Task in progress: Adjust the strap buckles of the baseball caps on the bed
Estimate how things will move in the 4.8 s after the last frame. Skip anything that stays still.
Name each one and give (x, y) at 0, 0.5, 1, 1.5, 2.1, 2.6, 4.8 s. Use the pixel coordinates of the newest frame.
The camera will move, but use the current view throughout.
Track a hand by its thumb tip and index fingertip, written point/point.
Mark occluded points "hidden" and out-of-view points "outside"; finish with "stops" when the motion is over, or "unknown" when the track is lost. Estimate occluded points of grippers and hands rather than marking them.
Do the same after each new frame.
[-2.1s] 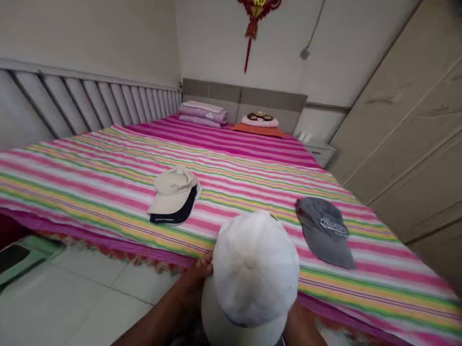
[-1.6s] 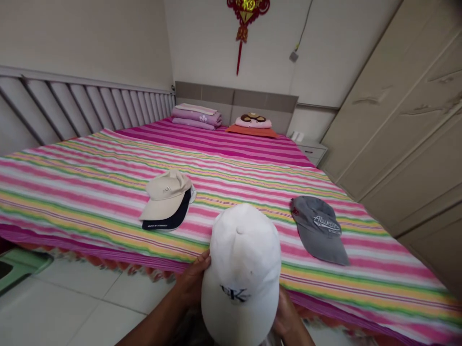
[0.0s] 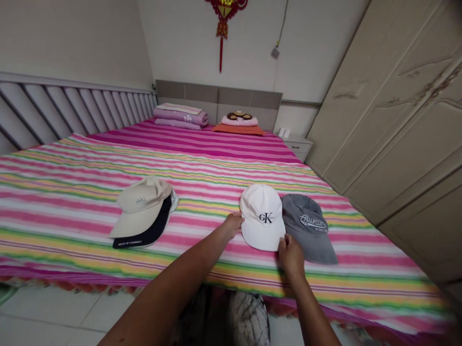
beige baseball cap: (141, 206) (141, 206) (141, 206) (141, 206) (139, 207) (139, 194) (206, 293)
left hand: (248, 217)/(247, 215) (256, 250)/(251, 227) (237, 263)/(240, 246) (153, 251)/(153, 249) (107, 238)/(103, 243) (112, 226)/(105, 212) (164, 239)/(177, 248)
right hand: (282, 238)/(281, 234) (262, 245)/(271, 232) (258, 248)/(269, 235) (247, 257)/(252, 243) (228, 294)/(225, 279) (225, 295)/(221, 281) (258, 267)/(240, 270)

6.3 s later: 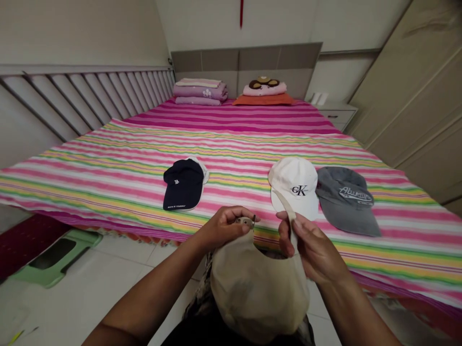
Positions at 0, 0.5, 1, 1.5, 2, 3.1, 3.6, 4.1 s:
left hand: (253, 228)/(257, 220) (255, 231)/(259, 217) (247, 221)/(257, 212) (250, 229)/(262, 217) (254, 232)/(265, 218) (261, 236)/(268, 220) (262, 239)/(268, 224) (260, 240)/(262, 227)
right hand: (291, 222)/(280, 215) (290, 211)/(281, 211) (274, 225)/(277, 242) (270, 229)/(275, 244) (272, 233)/(277, 248) (268, 230)/(275, 244) (268, 230)/(271, 240) (268, 230)/(268, 237)

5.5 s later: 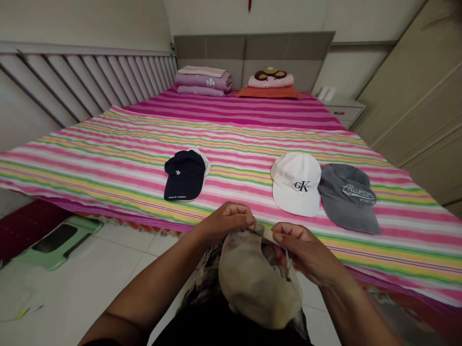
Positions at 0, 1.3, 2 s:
left hand: (258, 220)/(251, 227) (257, 230)/(256, 219) (255, 228)/(256, 232)
right hand: (273, 231)/(275, 244) (269, 228)/(274, 245) (272, 223)/(269, 235)

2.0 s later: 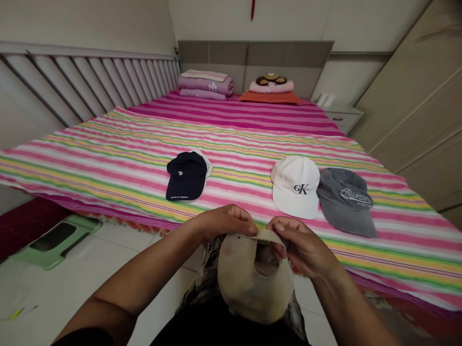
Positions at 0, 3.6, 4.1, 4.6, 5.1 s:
beige baseball cap: (255, 279) hidden (250, 232) (242, 229) (242, 223)

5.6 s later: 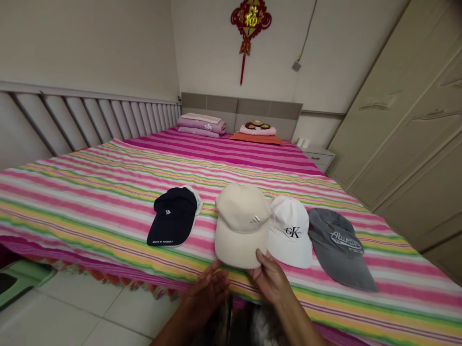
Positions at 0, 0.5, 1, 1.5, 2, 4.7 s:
beige baseball cap: (243, 224) (244, 213) (244, 217) (246, 217) (245, 217) (219, 212)
left hand: (213, 275)/(219, 261) (221, 299)/(226, 290) (229, 256)/(233, 249) (187, 247)/(190, 244) (170, 246)/(172, 246) (167, 240)/(166, 240)
right hand: (256, 248)/(254, 231) (251, 231)/(254, 229) (253, 243)/(256, 242) stops

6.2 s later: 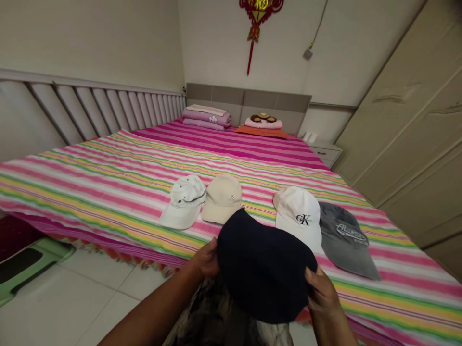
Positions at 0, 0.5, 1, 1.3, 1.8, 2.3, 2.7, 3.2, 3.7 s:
navy baseball cap: (266, 267) (267, 294) (265, 299) (266, 308) (263, 318) (262, 319) (262, 322) (263, 324) (256, 318)
left hand: (222, 234)/(234, 241) (216, 252)/(231, 261) unknown
right hand: (296, 268)/(299, 254) (304, 268)/(296, 257) (306, 287)/(290, 261) (322, 284)/(300, 289) (321, 307)/(313, 307) (297, 264)/(286, 266) (277, 259)/(274, 265) (270, 258)/(271, 269) (279, 252)/(274, 264)

